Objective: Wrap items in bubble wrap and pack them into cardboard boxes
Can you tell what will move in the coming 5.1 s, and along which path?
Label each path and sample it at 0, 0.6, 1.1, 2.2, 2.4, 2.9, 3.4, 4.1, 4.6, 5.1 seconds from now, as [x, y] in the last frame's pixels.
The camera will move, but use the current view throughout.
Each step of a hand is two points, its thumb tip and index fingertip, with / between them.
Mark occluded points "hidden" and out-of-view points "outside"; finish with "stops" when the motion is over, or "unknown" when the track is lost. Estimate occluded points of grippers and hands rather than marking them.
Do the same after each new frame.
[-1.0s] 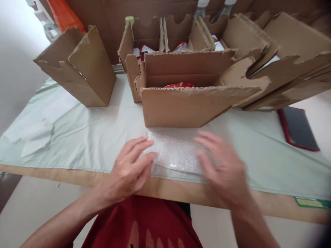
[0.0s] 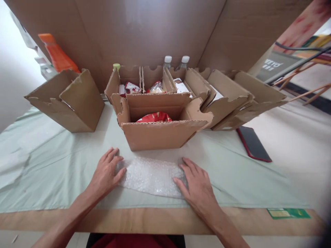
bubble wrap sheet: [152, 176] [138, 179] [103, 181] [104, 161] [106, 160] [103, 165] [106, 162] [108, 167] [107, 166] [111, 191]
left hand: [122, 166]/[122, 160] [105, 194]/[104, 171] [75, 214]/[88, 201] [82, 184]/[84, 165] [85, 183]/[87, 164] [80, 192]/[87, 184] [85, 187]/[86, 177] [87, 182]/[90, 171] [73, 183]/[73, 168] [95, 184]/[95, 164]
right hand: [177, 174]/[178, 166] [167, 174]/[157, 163] [103, 175]/[85, 164] [99, 195]/[87, 192] [99, 191]/[95, 185] [99, 188]/[97, 185] [101, 182]/[99, 179] [102, 178]/[99, 176] [102, 173]/[99, 168] [111, 195]/[111, 177]

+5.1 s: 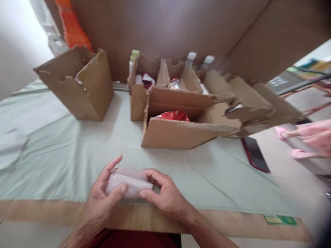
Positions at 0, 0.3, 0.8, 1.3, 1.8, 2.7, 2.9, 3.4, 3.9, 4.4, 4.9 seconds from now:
bubble wrap sheet: [129, 185] [168, 173] [200, 125] [200, 125] [200, 125] [200, 125] [200, 125] [200, 125] [200, 125] hidden hidden
cardboard box with red snack bags: [181, 122] [181, 122] [181, 122] [181, 122] [191, 128] [139, 145] [130, 134] [129, 121] [115, 107] [116, 81] [116, 81]
left hand: [126, 178]/[118, 156] [137, 168]/[134, 154] unknown
right hand: [142, 191]/[139, 171] [194, 167]/[191, 156] [208, 115]/[206, 117] [267, 112]/[263, 109] [212, 145]/[204, 144] [160, 184]/[165, 162] [157, 177]/[162, 155] [144, 152]/[144, 153] [136, 140]/[133, 138] [138, 141]/[132, 142] [138, 140]/[133, 141]

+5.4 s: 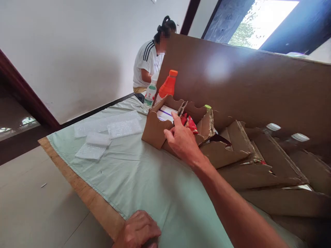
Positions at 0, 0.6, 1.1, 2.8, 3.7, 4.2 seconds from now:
cardboard box with tissue packs: [162, 123] [158, 171] [185, 224] [271, 217] stops
bubble wrap sheet: [93, 146] [93, 146] [93, 146] [188, 213] outside outside
left hand: [154, 240]/[162, 236] [114, 199]/[106, 176] [144, 221]/[137, 193] [176, 207]/[172, 207] outside/[209, 218] outside
right hand: [166, 132]/[169, 115] [198, 210]/[189, 212] outside/[219, 238] outside outside outside

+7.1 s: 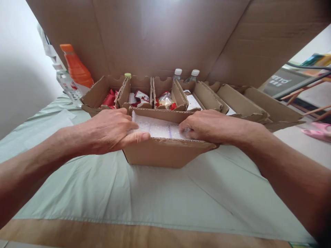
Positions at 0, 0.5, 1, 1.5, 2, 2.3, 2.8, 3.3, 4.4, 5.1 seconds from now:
cardboard box with tissue packs: [165, 141] [165, 141] [165, 141] [160, 171] [163, 184] [75, 159] outside [40, 123] [57, 106] [57, 106]
bubble wrap sheet: [160, 129] [65, 99] stops

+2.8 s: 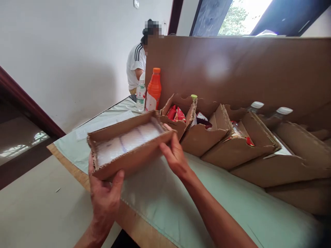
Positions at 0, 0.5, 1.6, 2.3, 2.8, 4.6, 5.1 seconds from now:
cardboard box with tissue packs: [130, 146] [139, 123] [145, 118] stops
left hand: [123, 167]/[95, 153] [135, 152]/[122, 133] [125, 132]/[122, 126] unknown
right hand: [160, 143]/[164, 125] [146, 157]/[143, 151] [148, 155]/[145, 156] [142, 175]/[145, 166] unknown

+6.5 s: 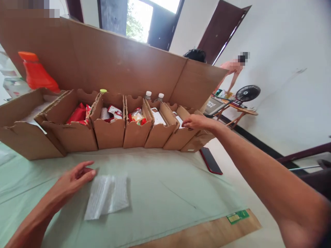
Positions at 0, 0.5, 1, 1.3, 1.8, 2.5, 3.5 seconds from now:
small bubble wrap piece: [107, 196] [110, 190] [111, 192] [125, 202] stops
folded bubble wrap piece: hidden hidden hidden [164, 138] [120, 188] [118, 189] hidden
folded bubble wrap piece: hidden hidden hidden hidden hidden [167, 111] [111, 189]
left hand: [97, 169]/[96, 163] [97, 174]/[95, 167] [99, 175]/[97, 170] [97, 172]/[83, 147] [117, 193]/[122, 180] [119, 192]/[121, 170] [122, 189]/[130, 175]

